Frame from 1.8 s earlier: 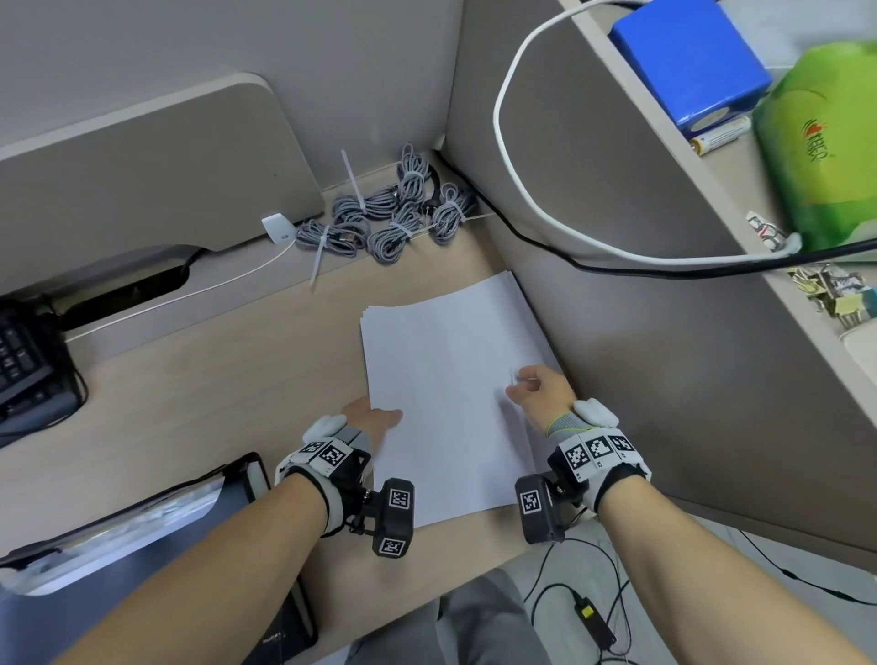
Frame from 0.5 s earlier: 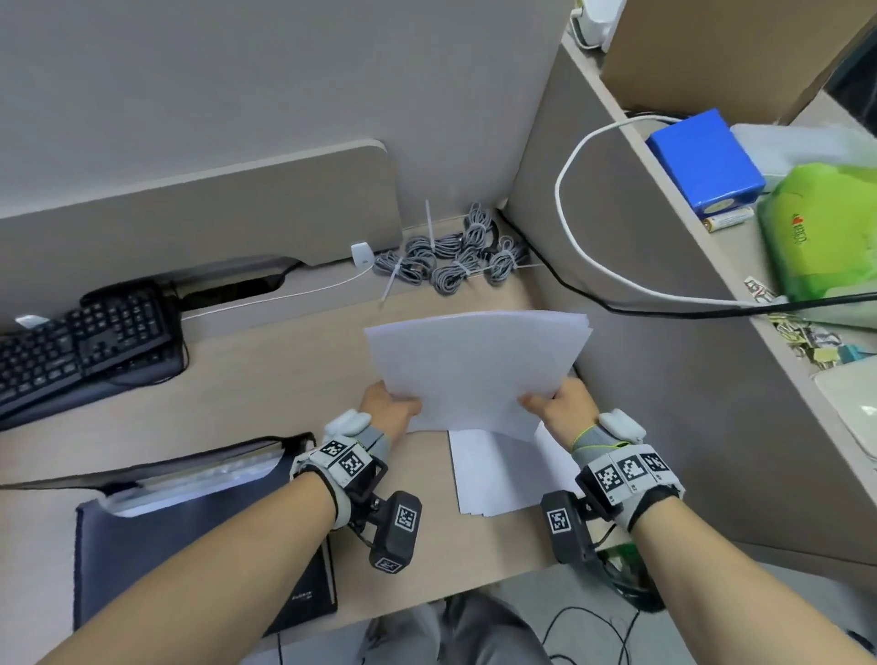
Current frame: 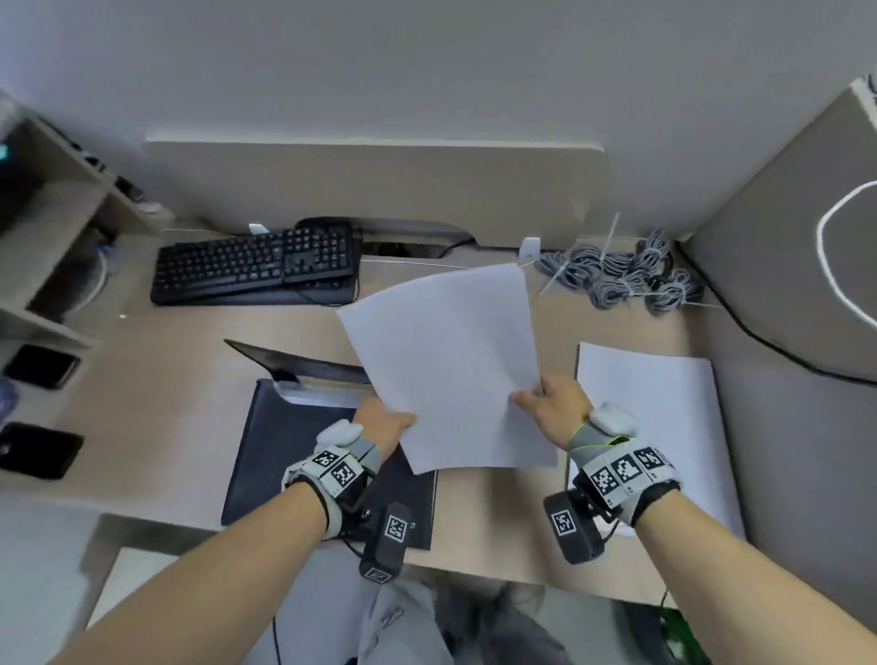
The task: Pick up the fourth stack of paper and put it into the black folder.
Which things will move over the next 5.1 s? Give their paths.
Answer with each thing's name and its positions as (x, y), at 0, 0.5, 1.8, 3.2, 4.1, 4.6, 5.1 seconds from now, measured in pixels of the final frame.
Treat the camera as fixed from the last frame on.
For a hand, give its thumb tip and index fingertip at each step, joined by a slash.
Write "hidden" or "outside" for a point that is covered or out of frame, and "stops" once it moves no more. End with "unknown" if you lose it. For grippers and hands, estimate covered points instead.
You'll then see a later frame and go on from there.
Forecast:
stack of white paper: (452, 370) (353, 349) (301, 225) (296, 230) (305, 218) (321, 291) (323, 285)
black expanding folder: (322, 452) (356, 461) (338, 344) (341, 348) (350, 351) (356, 358) (351, 359)
left hand: (410, 419)/(409, 408) (315, 416)/(316, 404) (255, 344)/(250, 324) (259, 345)/(260, 348) (318, 393)/(295, 383) (290, 350)/(279, 346) (278, 337)/(270, 330)
right hand: (512, 393)/(513, 391) (405, 353)/(395, 349) (379, 209)/(374, 217) (374, 211)/(378, 221) (380, 203)/(381, 214) (375, 232)/(360, 236) (376, 229)/(352, 229)

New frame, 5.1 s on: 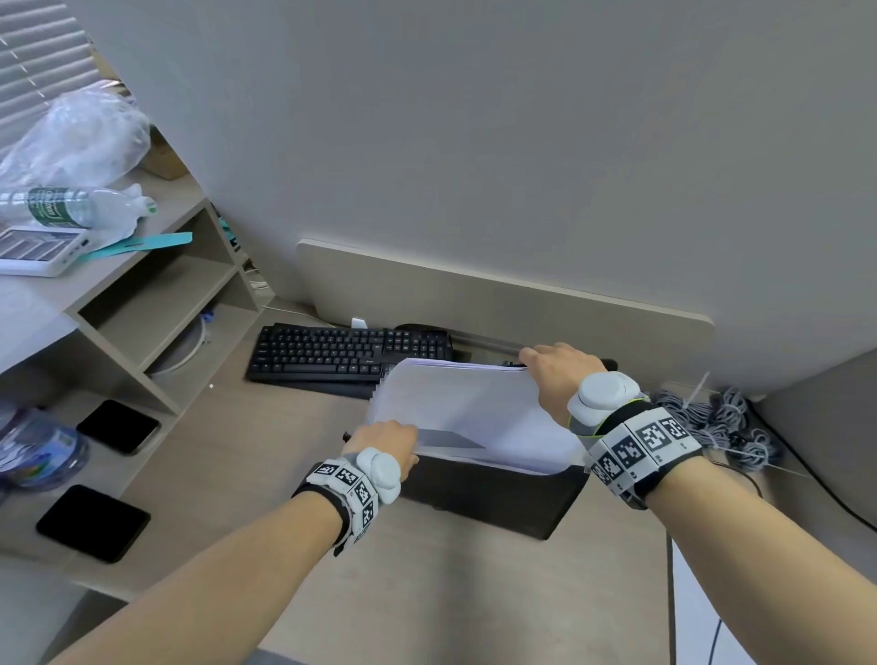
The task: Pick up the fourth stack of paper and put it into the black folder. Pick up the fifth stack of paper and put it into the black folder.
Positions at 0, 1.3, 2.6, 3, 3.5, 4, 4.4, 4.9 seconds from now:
stack of white paper: (476, 411) (452, 500) hidden hidden hidden hidden hidden hidden
stack of white paper: (704, 617) (704, 617) (704, 617) (804, 607) (801, 604) (793, 600) (772, 597) (824, 577)
black expanding folder: (469, 480) (432, 548) (444, 566) stops
left hand: (412, 451)/(401, 441) (380, 498)/(380, 493) (669, 593)/(659, 608) (670, 579)/(637, 577) (660, 576)/(629, 564) (656, 574)/(629, 559) (631, 575)/(621, 558) (645, 542)/(658, 540)
right hand: (558, 379)/(535, 375) (500, 432)/(498, 434) outside/(802, 659) (785, 653)/(779, 647) (799, 651)/(796, 639) (790, 640)/(789, 634) (765, 627)/(765, 625) (792, 613)/(816, 625)

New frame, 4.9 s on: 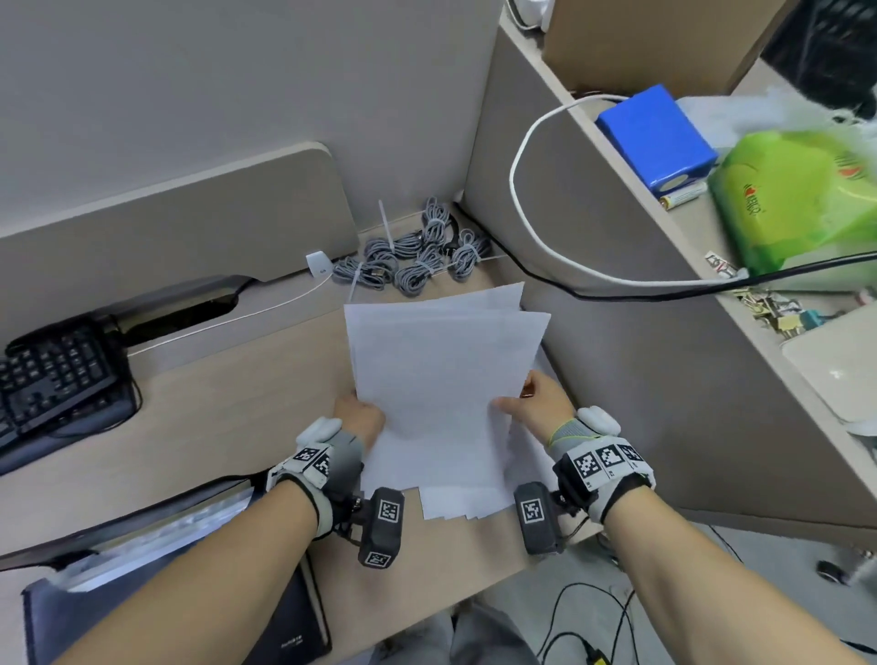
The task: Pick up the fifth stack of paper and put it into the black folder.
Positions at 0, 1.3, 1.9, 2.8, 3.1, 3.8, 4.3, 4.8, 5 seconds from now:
stack of white paper: (441, 391) (421, 371) (156, 502) (55, 499) outside outside outside stops
black expanding folder: (164, 583) (164, 583) (164, 583) (200, 601) (144, 561) (77, 502) (65, 508) (52, 511) (60, 509)
left hand: (372, 419)/(378, 411) (369, 414)/(365, 403) (145, 570)/(140, 565) (110, 591)/(114, 581) (43, 574)/(38, 571) outside outside outside outside
right hand: (490, 404)/(513, 398) (483, 392)/(473, 375) (220, 481)/(243, 479) (125, 457)/(134, 450) (37, 415)/(56, 413) outside outside stops

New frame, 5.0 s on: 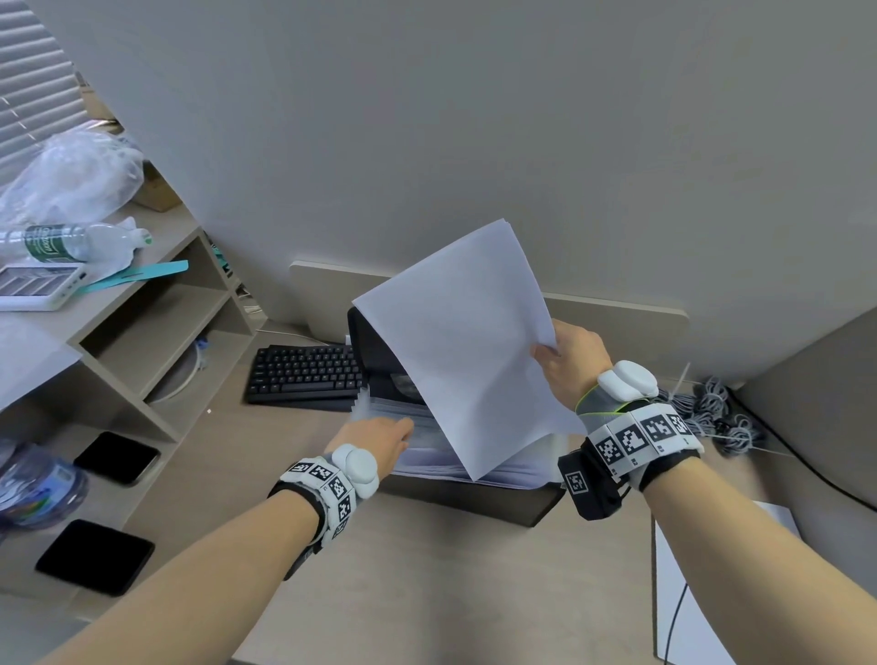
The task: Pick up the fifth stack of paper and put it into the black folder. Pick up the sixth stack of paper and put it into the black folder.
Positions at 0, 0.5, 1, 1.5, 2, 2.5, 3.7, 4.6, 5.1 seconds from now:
stack of white paper: (469, 347) (466, 348) (468, 341) (475, 335) (453, 406) (442, 412) (452, 476) hidden hidden
stack of white paper: (699, 603) (699, 603) (699, 603) (699, 603) (699, 603) (699, 603) (699, 603) (699, 603) (832, 569)
black expanding folder: (452, 459) (455, 460) (459, 461) (465, 463) (464, 475) (457, 477) (441, 525) (444, 554) (444, 554)
left hand: (404, 436)/(402, 431) (403, 457)/(396, 455) (413, 489)/(391, 482) (433, 505)/(400, 476) (400, 463)/(390, 459) (385, 465)/(385, 462) (388, 498)/(384, 490) (612, 559)/(602, 560) (659, 567)/(641, 575)
right hand: (545, 348)/(538, 351) (543, 348)/(535, 349) (544, 344)/(539, 347) (546, 342)/(542, 344) (529, 380)/(513, 377) (520, 387)/(493, 379) (485, 411)/(486, 416) (730, 568)/(729, 563) (768, 614)/(771, 623)

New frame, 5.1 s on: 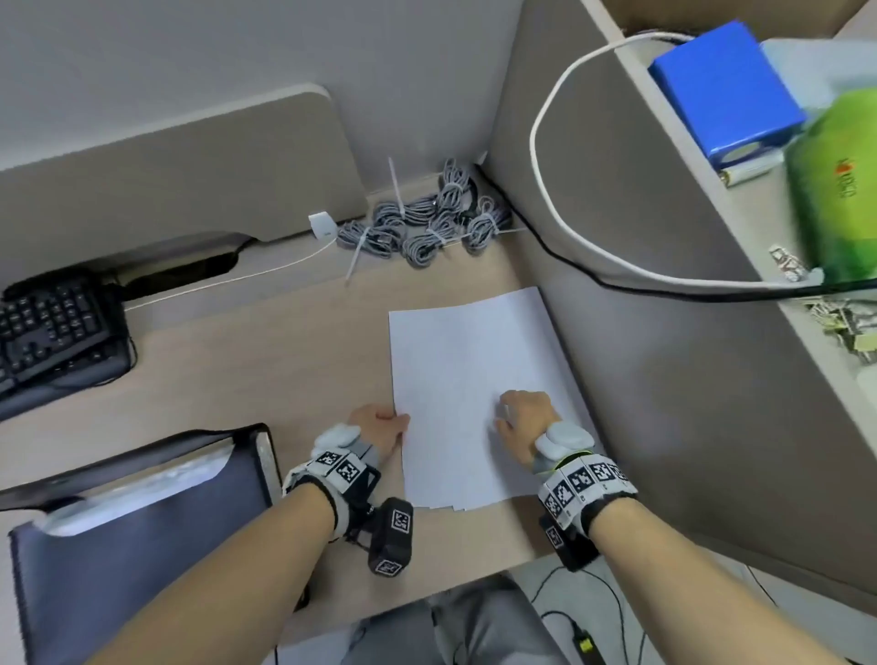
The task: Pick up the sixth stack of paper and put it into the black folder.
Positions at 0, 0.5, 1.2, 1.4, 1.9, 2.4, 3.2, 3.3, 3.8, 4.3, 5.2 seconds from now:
stack of white paper: (480, 395) (470, 392) (454, 386) (452, 383) (450, 397) (427, 386) (397, 378) (362, 390) outside outside hidden
black expanding folder: (144, 548) (144, 548) (144, 548) (144, 548) (144, 548) (144, 548) (144, 548) (144, 548) (144, 548) (178, 563) (98, 534)
left hand: (406, 420)/(396, 433) (411, 418)/(407, 426) (411, 414)/(397, 419) (420, 413)/(412, 419) (391, 431)/(390, 409) (381, 400)/(384, 383) (385, 381)/(385, 365) (365, 386)/(365, 369) (129, 507)/(114, 493) (78, 545)/(85, 521) (0, 545)/outside
right hand: (502, 418)/(509, 423) (514, 424)/(522, 406) (532, 401)/(547, 384) (523, 401)/(538, 385) (517, 400)/(533, 394) (511, 388)/(511, 367) (507, 373)/(499, 356) (486, 370)/(477, 351) (218, 441)/(221, 432) (123, 457)/(115, 459) outside

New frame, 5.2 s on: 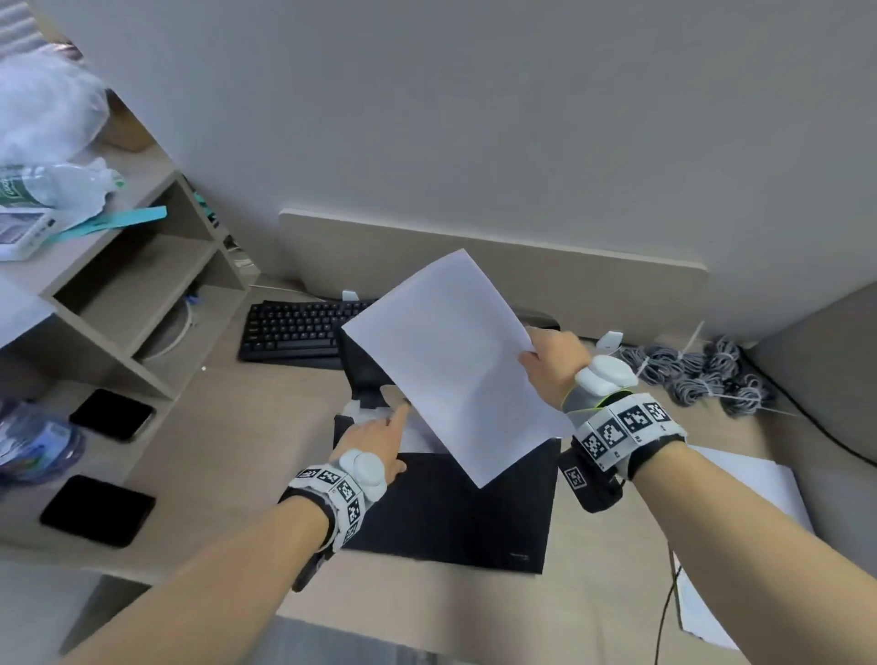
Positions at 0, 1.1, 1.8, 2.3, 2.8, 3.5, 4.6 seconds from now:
stack of white paper: (459, 367) (469, 326) (476, 324) (476, 318) (478, 319) (478, 305) (460, 373)
black expanding folder: (445, 487) (453, 436) (459, 433) (460, 432) (460, 433) (466, 429) (464, 442)
left hand: (402, 459)/(404, 404) (408, 416)/(383, 436) (440, 426)/(427, 425) (430, 424)/(425, 424) (433, 434)/(429, 421) (419, 449)/(419, 452) (430, 405)/(419, 416)
right hand: (529, 357)/(527, 364) (558, 317)/(560, 324) (562, 316)/(563, 321) (563, 312)/(560, 319) (561, 312)/(557, 317) (562, 310)/(559, 317) (535, 351)/(509, 345)

